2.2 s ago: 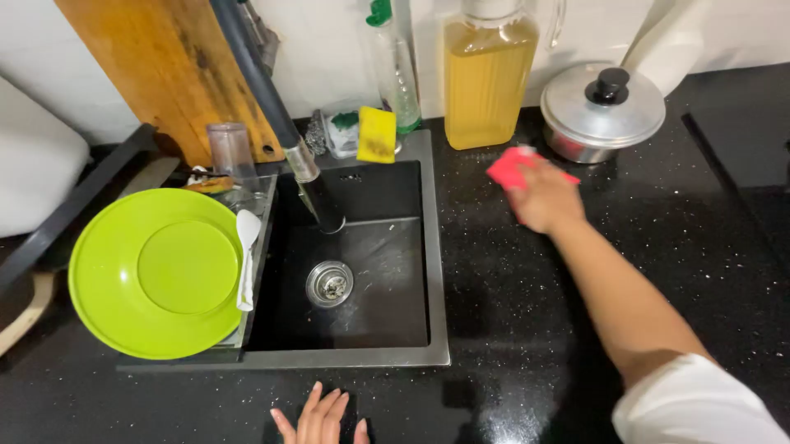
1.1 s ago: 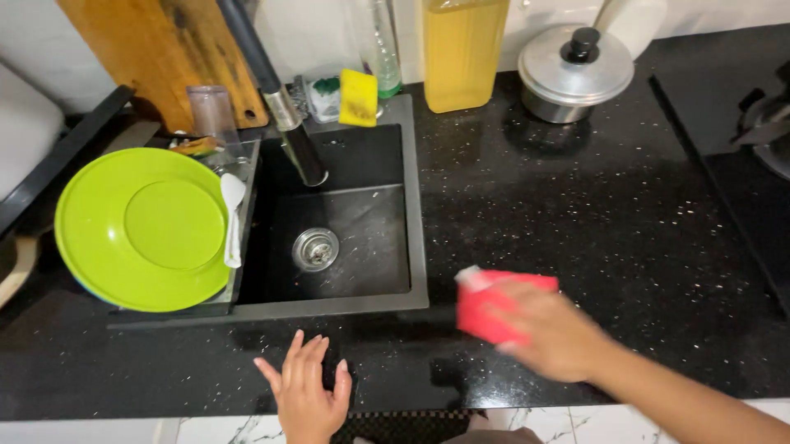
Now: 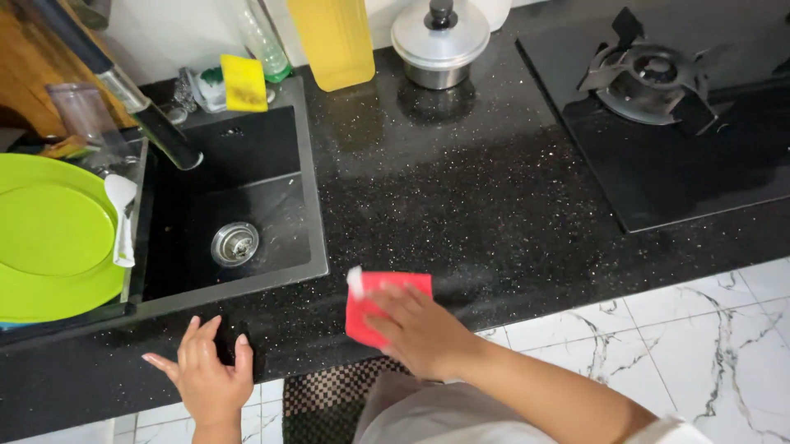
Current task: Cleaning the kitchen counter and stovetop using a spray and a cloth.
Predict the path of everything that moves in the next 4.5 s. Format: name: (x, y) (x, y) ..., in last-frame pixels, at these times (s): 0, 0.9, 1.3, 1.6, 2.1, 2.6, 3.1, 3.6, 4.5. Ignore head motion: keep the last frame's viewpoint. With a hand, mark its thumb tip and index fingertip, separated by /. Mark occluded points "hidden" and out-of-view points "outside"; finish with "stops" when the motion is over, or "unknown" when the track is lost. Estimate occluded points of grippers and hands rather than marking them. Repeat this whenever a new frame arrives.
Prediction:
red cleaning cloth: (385, 305) (497, 126) (493, 55) (484, 49) (512, 40) (427, 147) (512, 36) (515, 126) (562, 156)
left hand: (241, 337)/(215, 320) (385, 313)/(353, 293) (400, 308)/(369, 297) (400, 304)/(366, 294) (392, 315)/(368, 308) (411, 308)/(380, 286) (412, 303)/(384, 288) (410, 299)/(384, 283) (429, 292)/(403, 273)
right hand: (386, 351)/(372, 317) (482, 147)/(489, 119) (471, 74)/(480, 47) (468, 75)/(470, 49) (492, 55)/(502, 28) (430, 174)/(415, 149) (499, 57)/(510, 30) (522, 152)/(517, 141) (549, 182)/(563, 161)

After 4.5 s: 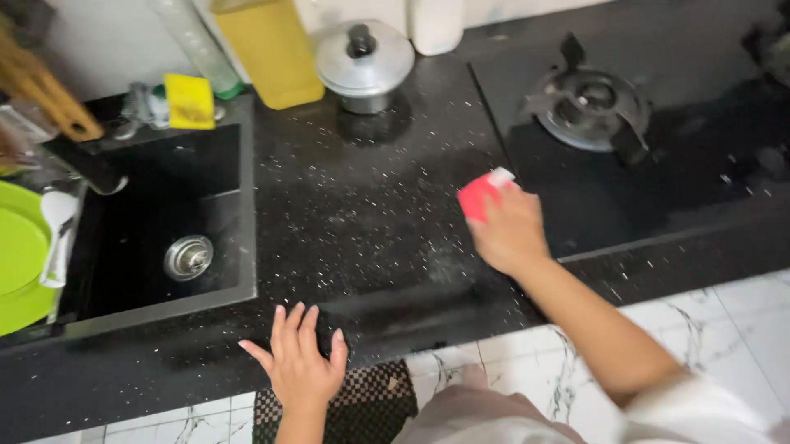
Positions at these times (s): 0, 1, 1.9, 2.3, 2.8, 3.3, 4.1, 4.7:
red cleaning cloth: (486, 197) (533, 310) (723, 259) (533, 281) (494, 295) (554, 284) (459, 305) (677, 263)
left hand: (336, 332)/(311, 310) (330, 333)/(296, 305) (329, 318)/(296, 293) (326, 318)/(293, 293) (326, 319)/(293, 294) (320, 328)/(290, 303) (315, 329)/(287, 304) (407, 329)/(374, 300)
right hand: (472, 224)/(489, 202) (531, 339)/(523, 319) (696, 244)/(732, 250) (656, 268)/(678, 268) (490, 320)/(502, 284) (543, 292)/(561, 278) (438, 343)/(446, 335) (632, 279)/(643, 271)

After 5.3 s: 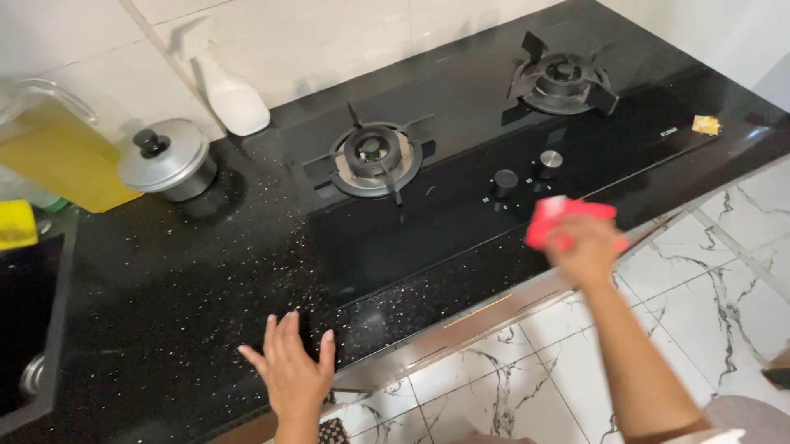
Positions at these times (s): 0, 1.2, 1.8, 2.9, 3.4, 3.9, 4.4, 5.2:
red cleaning cloth: (568, 222) (645, 180) (601, 196) (668, 181) (618, 207) (728, 155) (741, 162) (719, 81)
left hand: (326, 334)/(291, 314) (315, 334)/(291, 320) (311, 339)/(289, 325) (575, 245)/(550, 231) (574, 221)/(551, 206) (575, 221)/(553, 206) (572, 219)/(551, 207) (640, 188)/(620, 175)
right hand: (551, 241)/(552, 237) (619, 196)/(623, 197) (599, 212)/(604, 205) (679, 202)/(666, 184) (628, 236)/(612, 209) (730, 172)/(737, 164) (742, 181)/(747, 164) (715, 88)/(721, 76)

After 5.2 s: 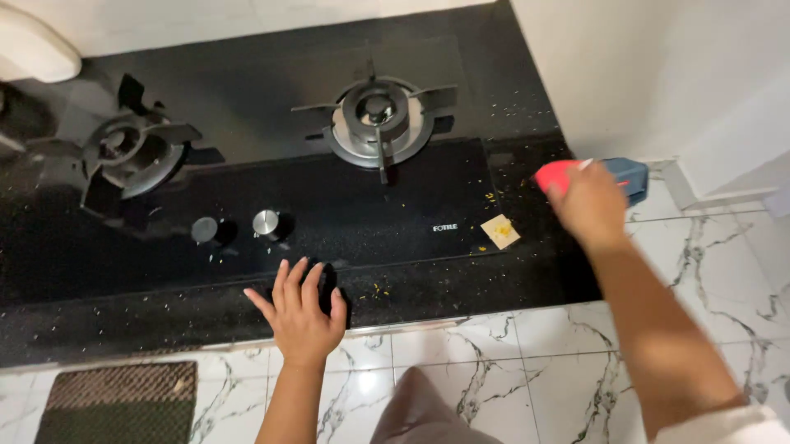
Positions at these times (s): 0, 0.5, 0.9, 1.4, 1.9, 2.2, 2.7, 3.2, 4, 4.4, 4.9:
red cleaning cloth: (563, 178) (508, 185) (575, 197) (403, 231) (412, 286) (545, 279) (480, 298) (570, 243) (511, 178) (545, 160) (543, 166)
left hand: (334, 291)/(317, 268) (332, 299)/(316, 279) (333, 301)/(306, 289) (349, 372)/(316, 365) (329, 371)/(307, 357) (370, 308)/(355, 290) (384, 283)/(357, 265) (380, 281)/(354, 265) (374, 285)/(351, 271) stops
right hand: (553, 185)/(570, 172) (538, 196)/(512, 203) (581, 221)/(569, 202) (394, 222)/(376, 200) (430, 315)/(399, 290) (556, 297)/(544, 273) (490, 327)/(464, 304) (595, 257)/(575, 231) (520, 192)/(509, 181) (534, 186)/(520, 180) (527, 245)/(524, 240)

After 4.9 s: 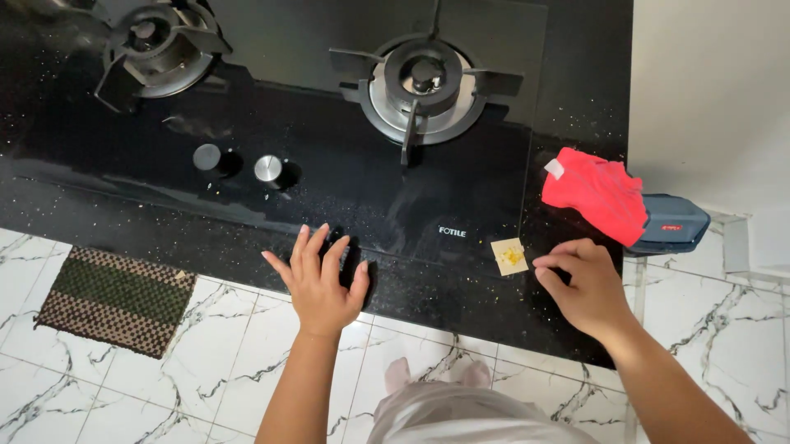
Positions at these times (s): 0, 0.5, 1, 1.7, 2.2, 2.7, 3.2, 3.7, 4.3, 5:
red cleaning cloth: (596, 192) (596, 192) (596, 192) (596, 192) (492, 205) (557, 174) (447, 315) (620, 282) (584, 294) (609, 301)
small yellow-stained paper square: (510, 257) (510, 257) (504, 258) (453, 257) stops
right hand: (540, 272)/(539, 265) (530, 269)/(531, 265) (530, 264)/(530, 263) (492, 243)/(500, 234) (512, 226)/(493, 192) (560, 199)/(555, 175) (455, 343)/(431, 312) (624, 305)/(621, 283) (570, 333)/(594, 316) (545, 316)/(566, 299)

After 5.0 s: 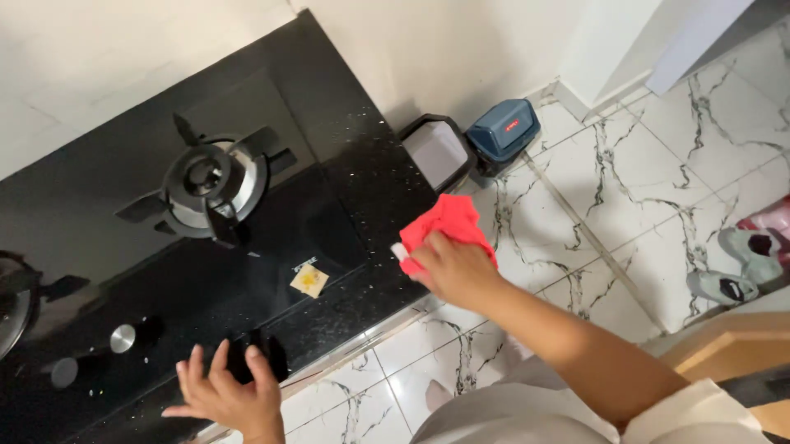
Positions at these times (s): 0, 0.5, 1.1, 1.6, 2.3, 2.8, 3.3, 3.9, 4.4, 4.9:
red cleaning cloth: (447, 232) (420, 227) (341, 86) (324, 114) (307, 46) (355, 81) (427, 234) (369, 185) (409, 194) (391, 196)
left hand: (250, 349)/(226, 349) (404, 273)/(377, 251) (412, 269)/(362, 268) (450, 279)/(415, 295) (440, 296)/(423, 327) (505, 331)/(496, 357) (485, 250)/(468, 265) (553, 326)/(540, 350) (615, 423)/outside (468, 267)/(449, 279)
right hand: (414, 278)/(417, 255) (426, 292)/(424, 290) (354, 138)/(336, 122) (350, 137)/(342, 147) (312, 72)/(320, 67) (413, 198)/(397, 201) (455, 237)/(431, 240) (376, 218)/(365, 206) (419, 200)/(388, 195) (415, 211)/(391, 214)

